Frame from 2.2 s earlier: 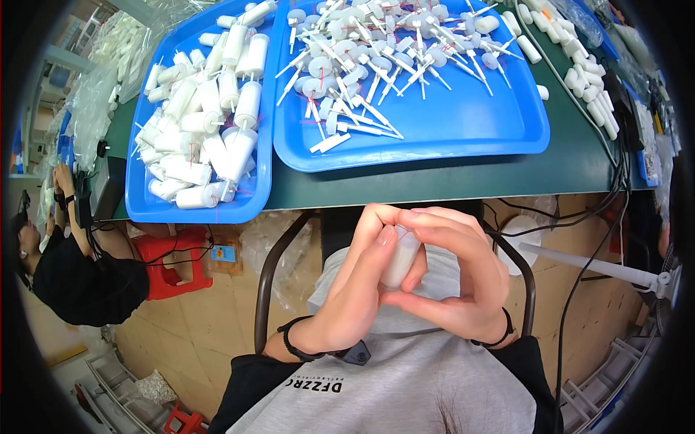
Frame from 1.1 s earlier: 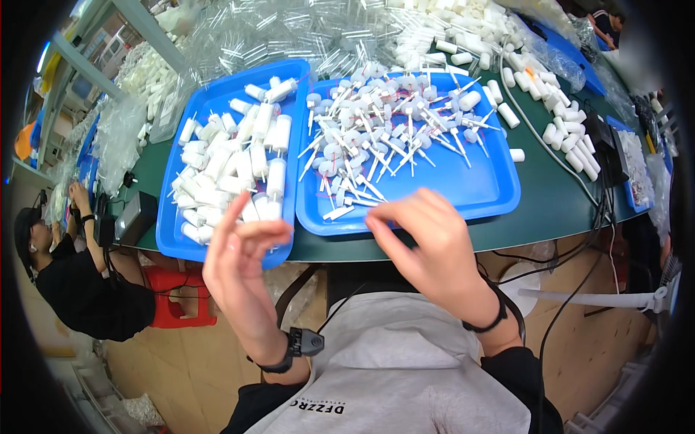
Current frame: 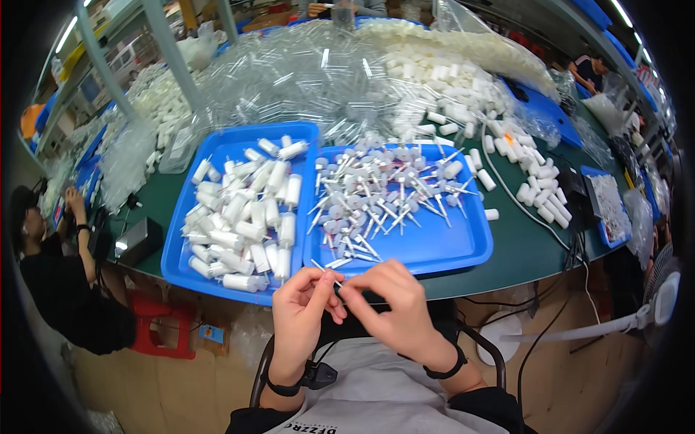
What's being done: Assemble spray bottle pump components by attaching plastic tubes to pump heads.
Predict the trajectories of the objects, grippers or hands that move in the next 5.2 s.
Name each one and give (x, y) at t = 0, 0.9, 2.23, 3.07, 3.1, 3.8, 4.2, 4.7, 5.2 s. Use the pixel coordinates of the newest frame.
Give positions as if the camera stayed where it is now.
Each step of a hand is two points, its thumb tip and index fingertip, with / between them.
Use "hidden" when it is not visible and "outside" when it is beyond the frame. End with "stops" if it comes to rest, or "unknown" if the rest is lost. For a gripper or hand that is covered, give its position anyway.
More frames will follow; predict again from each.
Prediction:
thin white rod: (326, 273) (337, 282) (427, 287) (401, 294) (401, 295) (395, 299) (385, 305) (391, 302) (376, 303)
grey pump head with red wires: hidden (371, 242) (379, 289) (376, 298) (376, 298) (368, 299) (368, 305) (371, 303) (382, 301)
left hand: (330, 276)/(340, 278) (332, 285)/(349, 276) (367, 310)/(376, 293) (368, 303)/(360, 285) (369, 304)/(361, 287) (359, 303)/(354, 286) (357, 307)/(357, 290) (361, 307)/(355, 293) (372, 307)/(370, 291)
right hand: (353, 290)/(358, 285) (377, 255)/(382, 250) (438, 283)/(451, 268) (406, 295)/(424, 282) (404, 295)/(422, 282) (416, 297)/(422, 286) (411, 308)/(413, 297) (420, 314)/(423, 294) (403, 319)/(415, 291)

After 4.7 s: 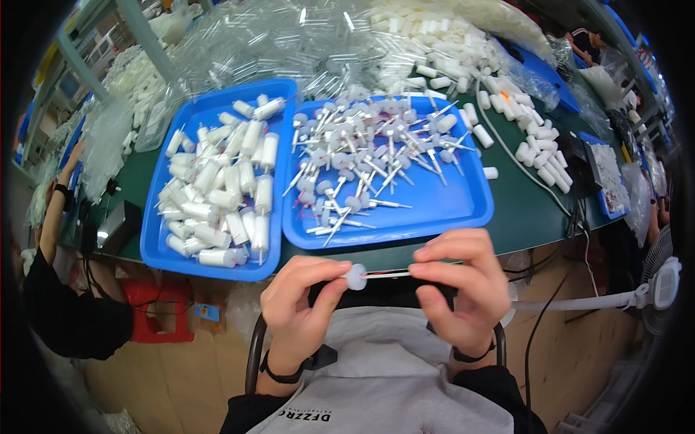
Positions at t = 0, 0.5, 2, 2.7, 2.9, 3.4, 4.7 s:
thin white rod: (380, 275) (363, 276) (498, 246) (481, 253) (480, 253) (489, 206) hidden
grey pump head with red wires: (356, 277) (370, 273) (508, 229) (481, 259) (478, 257) (490, 189) (459, 237)
left hand: (346, 280)/(338, 266) (360, 279)/(356, 261) (439, 280)/(446, 233) (466, 286)/(482, 216) (467, 287)/(483, 234) (420, 254)/(420, 219) (439, 253)/(425, 213)
right hand: (414, 288)/(417, 266) (395, 293)/(407, 261) (493, 232)/(509, 214) (465, 272)/(478, 240) (464, 272)/(476, 241) (486, 193)/(480, 182) (462, 247)/(447, 228)

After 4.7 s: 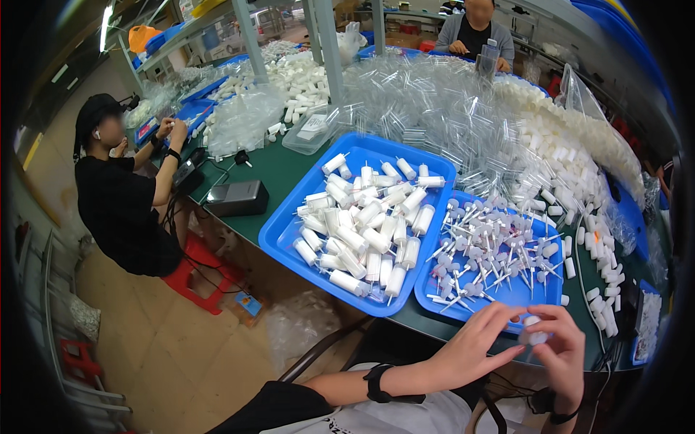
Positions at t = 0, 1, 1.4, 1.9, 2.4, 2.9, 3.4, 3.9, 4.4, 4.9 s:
thin white rod: hidden hidden hidden hidden hidden (507, 347) (500, 360) (506, 385) (491, 373) (491, 366)
grey pump head with red wires: (535, 339) (531, 157) (538, 170) (551, 194) (568, 234) (521, 332) (517, 351) (516, 366) (502, 358) (501, 351)
white cylindrical sleeve: (530, 323) (481, 305) (482, 305) (477, 308) (472, 307) (483, 335) (486, 345) (488, 356) stops
left hand: (516, 345)/(522, 313) (481, 310)/(490, 282) (480, 312)/(492, 295) (478, 320)/(489, 298) (480, 317)/(483, 302) (481, 333)/(485, 315) (484, 349)/(490, 325) (484, 362)/(496, 337) stops
right hand: (534, 346)/(531, 329) (518, 156)/(523, 154) (551, 215)/(557, 215) (505, 191)/(509, 184) (565, 242)/(563, 224) (531, 337)/(519, 317) (518, 357)/(525, 341) (518, 373)/(518, 354) (493, 364)/(508, 345) (496, 358)/(509, 341)

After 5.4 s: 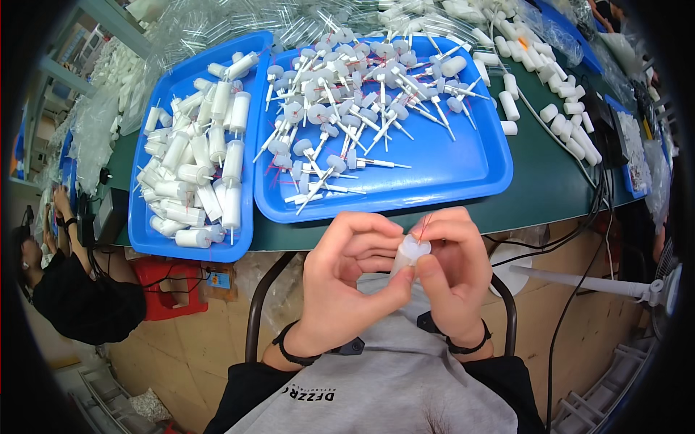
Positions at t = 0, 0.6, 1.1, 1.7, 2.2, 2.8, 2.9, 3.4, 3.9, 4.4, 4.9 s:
grey pump head with red wires: (416, 246) (426, 242) (522, 68) (510, 59) (457, 272) (442, 258) (433, 260) (438, 282) (422, 281) (426, 262) (402, 263)
white cylindrical sleeve: (405, 261) (415, 256) (522, 86) (511, 76) (432, 279) (414, 266) (405, 264) (404, 289) (398, 294) (410, 281) (395, 280)
clear plastic tube: hidden hidden hidden hidden (363, 239) (388, 270) (384, 269) (377, 298) (382, 301) (406, 285) (393, 283)
left hand: (413, 271)/(393, 226) (409, 269)/(399, 248) (374, 236)/(363, 179) (376, 238)/(388, 202) (360, 244)/(375, 216) (407, 286)/(396, 253) (404, 280)/(389, 254) (416, 298)/(385, 289) (405, 310)/(384, 292) (400, 282)/(421, 257) (390, 275)/(416, 291)
right hand: (413, 257)/(424, 228) (406, 284)/(407, 235) (517, 86)/(518, 76) (503, 88)/(504, 73) (422, 305)/(425, 262) (404, 280)/(409, 248) (397, 279)/(402, 247) (391, 305)/(398, 271) (391, 310)/(387, 283) (419, 281)/(430, 246) (401, 272)/(410, 255)

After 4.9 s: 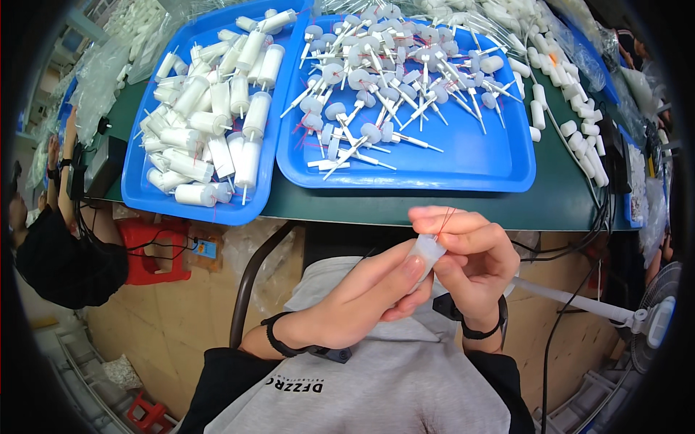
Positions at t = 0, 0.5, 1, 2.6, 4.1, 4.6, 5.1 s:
grey pump head with red wires: (430, 246) (413, 243) (401, 241) (406, 241) (395, 231) (396, 250) (399, 266)
white cylindrical sleeve: (420, 264) (396, 281) (401, 253) (405, 248) hidden (390, 273) (391, 288)
clear plastic tube: (418, 267) (395, 283) (401, 255) (405, 249) hidden (390, 275) (390, 290)
left hand: (418, 257)/(436, 278) (402, 242)/(424, 266) (403, 253)/(418, 254) (416, 253)/(424, 247) (405, 237)/(404, 264) (391, 266)/(405, 255) (396, 297)/(410, 265)
right hand: (427, 257)/(442, 238) (394, 297)/(409, 263) (391, 276)/(401, 238) (395, 251)/(384, 243) (379, 231)/(377, 251) (399, 299)/(414, 233) (382, 322)/(412, 254)

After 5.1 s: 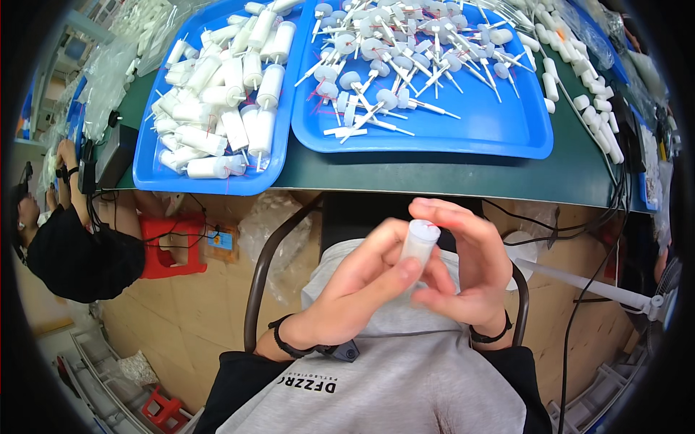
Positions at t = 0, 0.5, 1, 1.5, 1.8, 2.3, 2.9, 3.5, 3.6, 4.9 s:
grey pump head with red wires: (424, 231) (416, 207) (403, 211) hidden hidden hidden hidden hidden hidden hidden
white cylindrical sleeve: (416, 255) (417, 219) (407, 237) (137, 91) hidden hidden hidden hidden hidden hidden
clear plastic tube: (415, 257) (417, 220) (407, 239) (137, 91) hidden hidden hidden hidden hidden hidden
grey pump head with white stem: (416, 103) (416, 103) (416, 103) (416, 103) (416, 103) (434, 108) (463, 157) (496, 235) (490, 237) (467, 221)
white cylindrical sleeve: (549, 67) (549, 67) (549, 67) (549, 67) (549, 67) (549, 67) (548, 66) (445, 198) (441, 200) (456, 232)
left hand: (422, 262)/(434, 232) (427, 226)/(432, 226) (406, 220)/(440, 227) (99, 134)/(177, 77) (361, 221)/(388, 207) (409, 225)/(427, 217) (431, 238)/(449, 234) (455, 227)/(464, 177) (449, 223)/(453, 177) (453, 242)/(465, 207)
right hand: (406, 295)/(437, 216) (404, 234)/(397, 218) (395, 273)/(400, 223) (415, 298)/(410, 279) (433, 185)/(435, 170) (444, 113)/(448, 92) (547, 70)/(543, 65) (482, 259)/(478, 214) (480, 254)/(476, 209) (460, 220)/(453, 193)

